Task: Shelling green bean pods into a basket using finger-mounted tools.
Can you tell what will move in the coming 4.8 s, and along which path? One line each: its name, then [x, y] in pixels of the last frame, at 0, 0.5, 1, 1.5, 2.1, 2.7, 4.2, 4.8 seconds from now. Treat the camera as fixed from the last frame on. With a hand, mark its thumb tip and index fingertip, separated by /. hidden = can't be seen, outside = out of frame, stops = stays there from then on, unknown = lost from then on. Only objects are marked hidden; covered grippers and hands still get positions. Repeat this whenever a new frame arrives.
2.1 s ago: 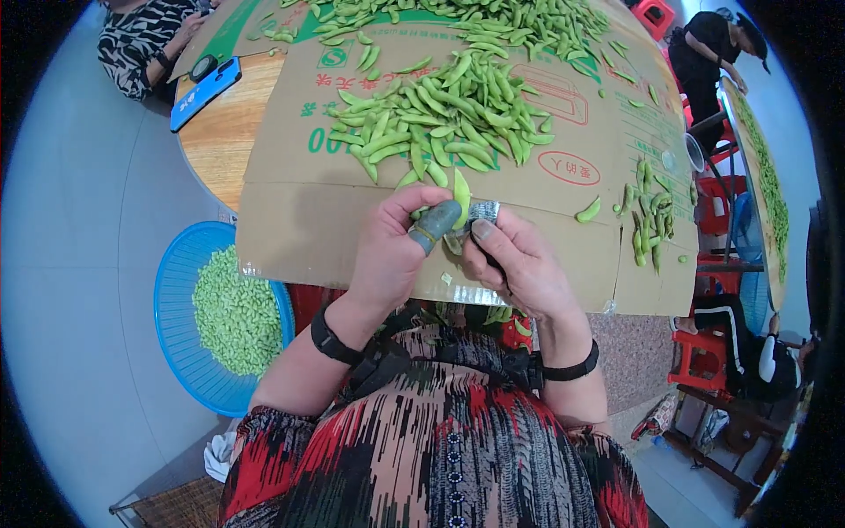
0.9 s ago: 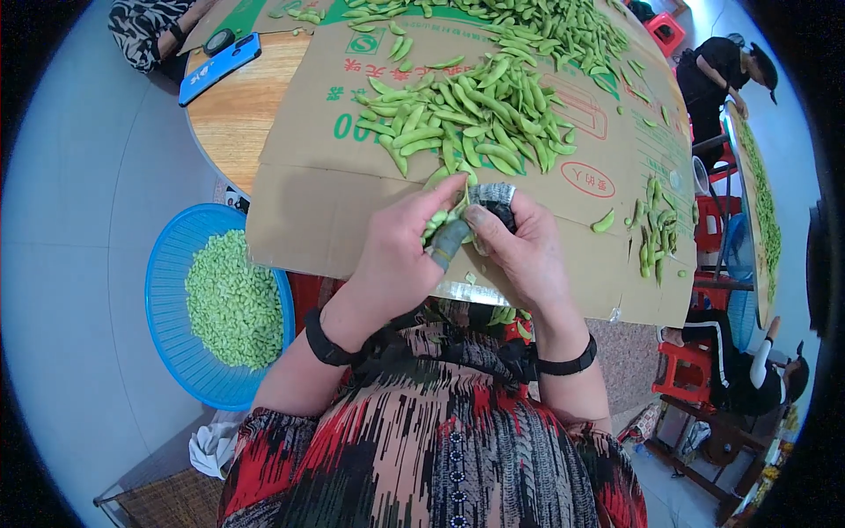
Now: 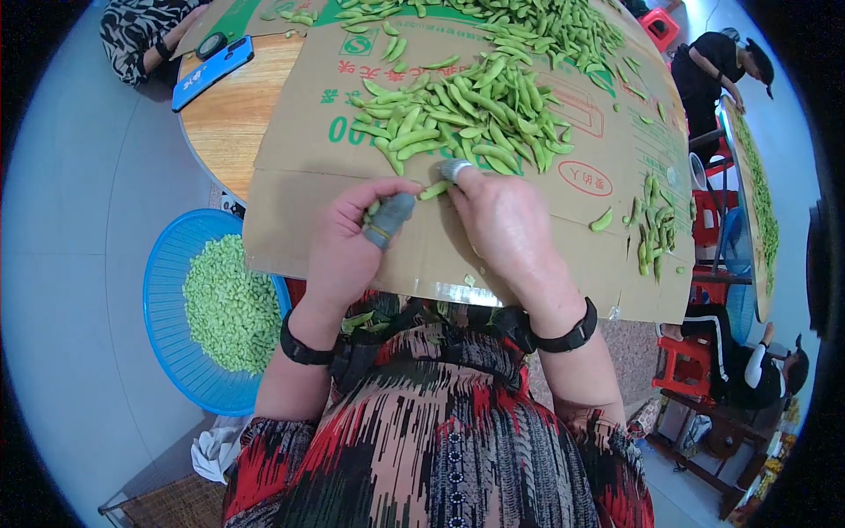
small black-handled knife: [500, 208] [502, 204] [516, 254] [506, 242] [524, 260] [540, 277] [511, 257] [512, 263]
green bean pod: [434, 190] [467, 190] [489, 215] [490, 225] [489, 188] [515, 255] hidden hidden
green bean pod: hidden hidden hidden hidden hidden [487, 184] [490, 224] [486, 237]
handful of shelled beans: [372, 210] [407, 208] [442, 207] hidden hidden hidden [453, 213] [457, 207]
left hand: [405, 216]/[412, 187] [460, 218]/[479, 183] [479, 213]/[484, 193] [476, 218]/[480, 194] [475, 209]/[489, 165] [505, 244]/[530, 215] [477, 214]/[486, 206] [482, 225]/[490, 215]
right hand: [461, 196]/[467, 184] [513, 203]/[498, 212] [511, 224]/[494, 242] [501, 232]/[488, 243] [510, 208]/[507, 225] [536, 206]/[531, 209] [508, 229]/[497, 250] [510, 232]/[499, 247]

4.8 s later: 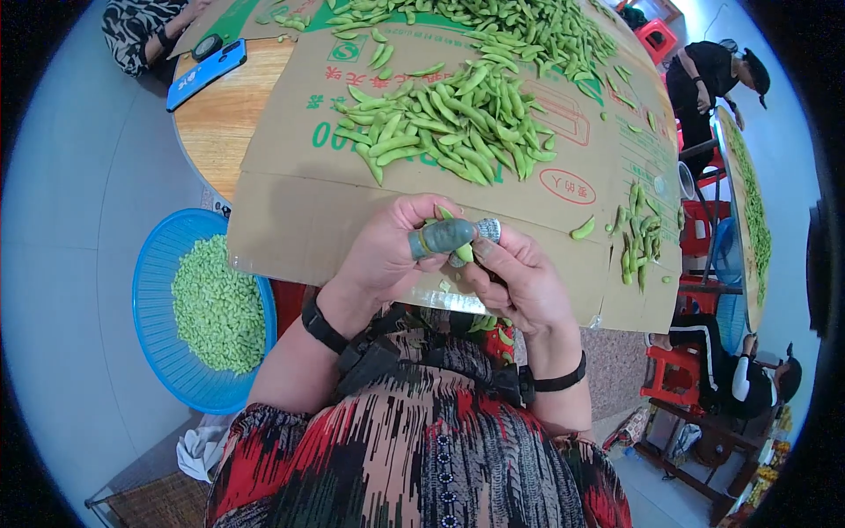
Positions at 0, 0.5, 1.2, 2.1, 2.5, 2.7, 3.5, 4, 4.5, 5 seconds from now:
small black-handled knife: [486, 269] [495, 230] [498, 224] [514, 212] [504, 221] [486, 232] [500, 258] [492, 263] [507, 200] [511, 191]
green bean pod: [459, 243] [473, 212] [468, 199] [430, 281] stops
green bean pod: hidden hidden hidden [462, 168] [471, 197] [466, 187] [469, 206] [468, 213] [422, 206] [474, 278]
green bean pod: hidden hidden hidden hidden hidden hidden [465, 172] [465, 172] [465, 172] [474, 188]
handful of shelled beans: [434, 213] [438, 209] hidden [438, 210] [422, 193] [420, 194] [421, 195] [442, 211] [402, 231] [429, 260]
left hand: [456, 232]/[465, 222] [460, 221]/[469, 198] [455, 205]/[466, 190] [458, 218]/[467, 188] [452, 200]/[456, 180] [457, 200]/[459, 185] [457, 203]/[455, 184] [463, 233]/[472, 206] [422, 215]/[439, 194] [461, 281]/[470, 262]
right hand: [485, 238]/[474, 253] [492, 219]/[483, 235] [482, 212]/[485, 220] [489, 212]/[487, 212] [473, 222]/[476, 205] [467, 225]/[482, 203] [497, 226]/[484, 242] [485, 231]/[465, 226] [482, 200]/[477, 192] [488, 191]/[494, 199]

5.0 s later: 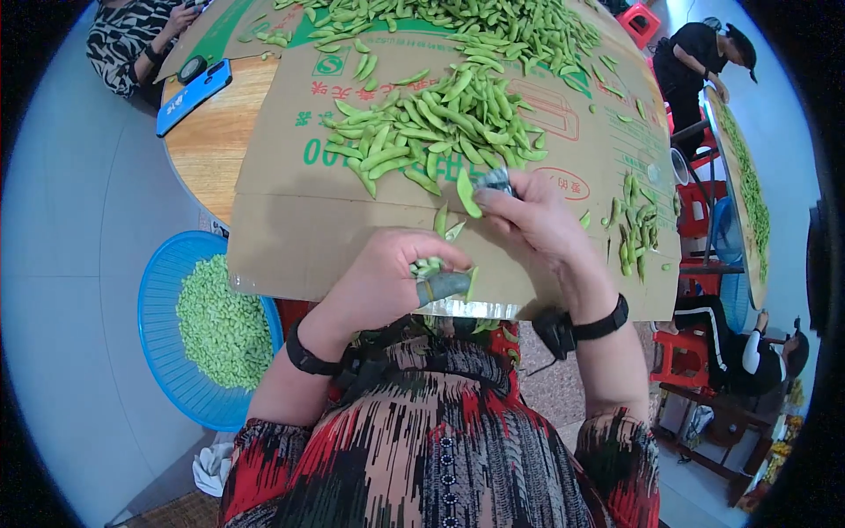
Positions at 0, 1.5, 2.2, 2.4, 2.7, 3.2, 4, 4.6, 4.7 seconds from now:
small black-handled knife: [503, 193] [509, 305] [484, 230] [504, 219] [488, 261] [487, 250] [527, 194] [501, 261] [495, 260]
green bean pod: [466, 193] [457, 330] hidden hidden hidden hidden hidden hidden hidden
green bean pod: [421, 180] [421, 180] [450, 225] [456, 219] [452, 218] [466, 226] [461, 206] [483, 222] [475, 218]
handful of shelled beans: [426, 268] [375, 222] [417, 230] [427, 233] hidden hidden [441, 223] [441, 235] [441, 237]
left hand: [460, 287]/[468, 267] [386, 187]/[407, 175] [435, 247]/[451, 217] [440, 238]/[450, 213] [438, 222]/[442, 202] [460, 221]/[464, 211] [469, 215]/[476, 171] [462, 223]/[480, 192] [458, 217]/[473, 191]
right hand: [480, 194]/[487, 202] [494, 306]/[483, 293] [476, 233]/[489, 229] [481, 231]/[487, 237] [485, 229]/[473, 255] [478, 235]/[466, 247] [520, 182]/[503, 183] [489, 196]/[496, 200] [486, 194]/[493, 199]

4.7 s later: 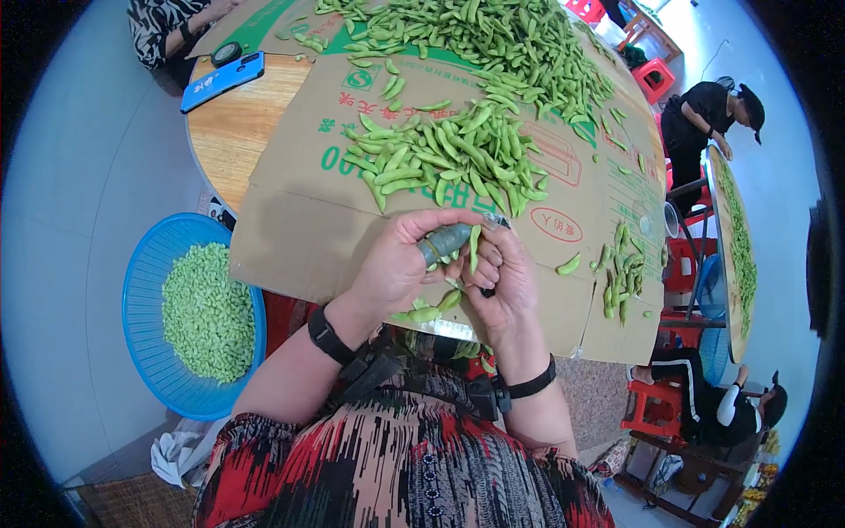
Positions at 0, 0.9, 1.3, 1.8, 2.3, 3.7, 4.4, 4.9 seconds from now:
small black-handled knife: [487, 288] [504, 281] [461, 242] [494, 261] [481, 278] [509, 318] [447, 301] [532, 272]
green bean pod: [474, 247] [478, 337] hidden hidden hidden hidden hidden hidden
green bean pod: hidden [441, 227] [432, 231] [460, 259] [463, 234] [489, 272] hidden hidden
handful of shelled beans: [441, 259] [397, 251] hidden hidden hidden hidden hidden hidden
left hand: [459, 242]/[477, 220] [397, 222]/[420, 206] [177, 272]/[174, 251] [444, 264]/[458, 244] [450, 239]/[456, 222] [467, 279]/[490, 259] [328, 156]/[340, 149] [427, 206]/[440, 196]
right hand: [488, 225]/[493, 231] [494, 267]/[484, 262] [452, 242]/[460, 233] [474, 256]/[467, 259] [481, 254]/[467, 267] [505, 252]/[501, 257] [431, 313]/[436, 302] [513, 265]/[518, 266]

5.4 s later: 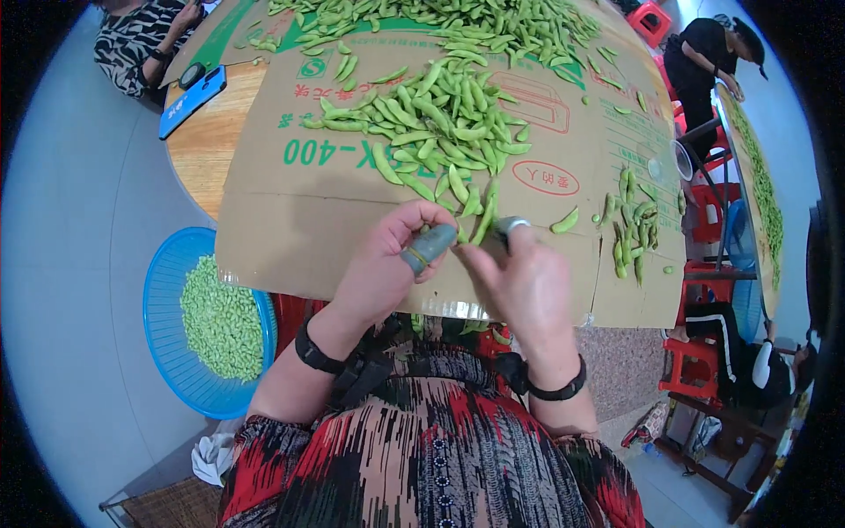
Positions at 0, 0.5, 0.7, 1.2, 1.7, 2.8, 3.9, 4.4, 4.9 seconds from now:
small black-handled knife: [502, 240] [507, 240] [489, 252] [482, 274] [494, 233] hidden [476, 276] [470, 257] [471, 242]
green bean pod: [471, 202] [478, 210] [456, 221] [460, 241] [464, 225] [507, 285] hidden hidden hidden
green bean pod: [459, 231] [459, 231] [459, 231] [459, 231] [459, 231] [459, 231] [443, 232] [441, 217] [444, 220]
handful of shelled beans: hidden hidden hidden hidden hidden [387, 254] [402, 225] [414, 225] [422, 220]
left hand: [443, 240]/[450, 223] [446, 223]/[448, 194] [445, 235]/[449, 207] [446, 235]/[446, 215] [456, 225]/[460, 193] [407, 236]/[417, 217] [436, 231]/[439, 216] [448, 229]/[449, 217] [450, 231]/[457, 190]
right hand: [481, 243]/[513, 240] [482, 238]/[498, 233] [467, 246]/[468, 249] [476, 248]/[456, 255] [478, 232]/[469, 240] [529, 227]/[523, 237] [470, 247]/[460, 269] [461, 248]/[455, 257] [469, 228]/[466, 253]

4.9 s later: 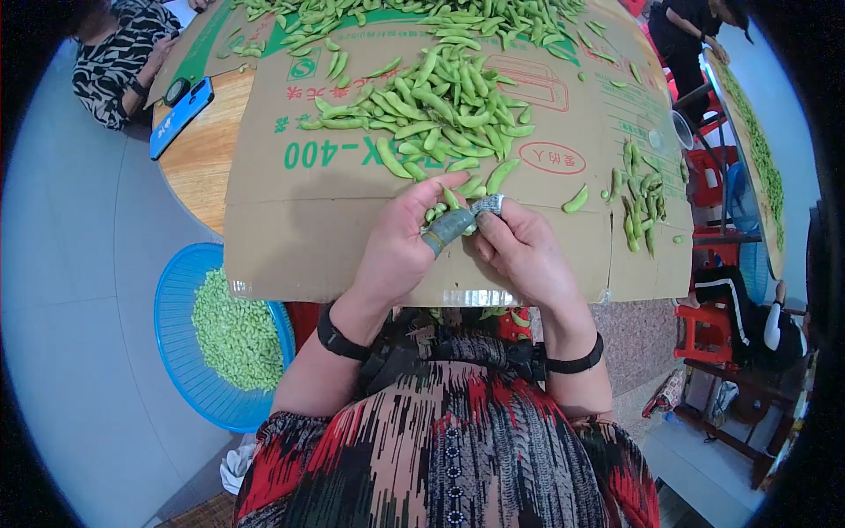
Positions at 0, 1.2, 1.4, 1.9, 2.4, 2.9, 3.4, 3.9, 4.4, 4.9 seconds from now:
small black-handled knife: [486, 230] [534, 266] [518, 203] [515, 197] [493, 256] [491, 259] [486, 226] [487, 243] [466, 209] [470, 248]
green bean pod: [457, 210] [493, 222] [484, 347] hidden hidden hidden hidden hidden hidden hidden
green bean pod: hidden [468, 190] [468, 190] [475, 178] [447, 209] [452, 220] [456, 213] [447, 229] hidden hidden
green bean pod: hidden hidden hidden hidden [415, 173] [415, 173] [415, 173] [415, 173] [419, 182] [436, 219]
handful of shelled beans: [434, 213] [407, 212] [402, 213] [433, 206] [418, 208] [419, 225] [420, 242] [399, 227] [379, 211] hidden
left hand: [464, 221]/[467, 178] [452, 229]/[460, 208] [406, 194]/[410, 177] [458, 209]/[460, 175] [446, 211]/[451, 196] [451, 219]/[456, 201] [438, 205]/[459, 196] [430, 206]/[452, 191] [394, 212]/[398, 182] [430, 210]/[437, 200]
right hand: [483, 216]/[482, 242] [519, 207]/[516, 214] [492, 216]/[486, 201] [479, 204]/[492, 197] [479, 224]/[469, 243] [482, 224]/[470, 241] [480, 218]/[477, 238] [464, 253]/[470, 251] [440, 214]/[454, 203] [462, 221]/[438, 232]

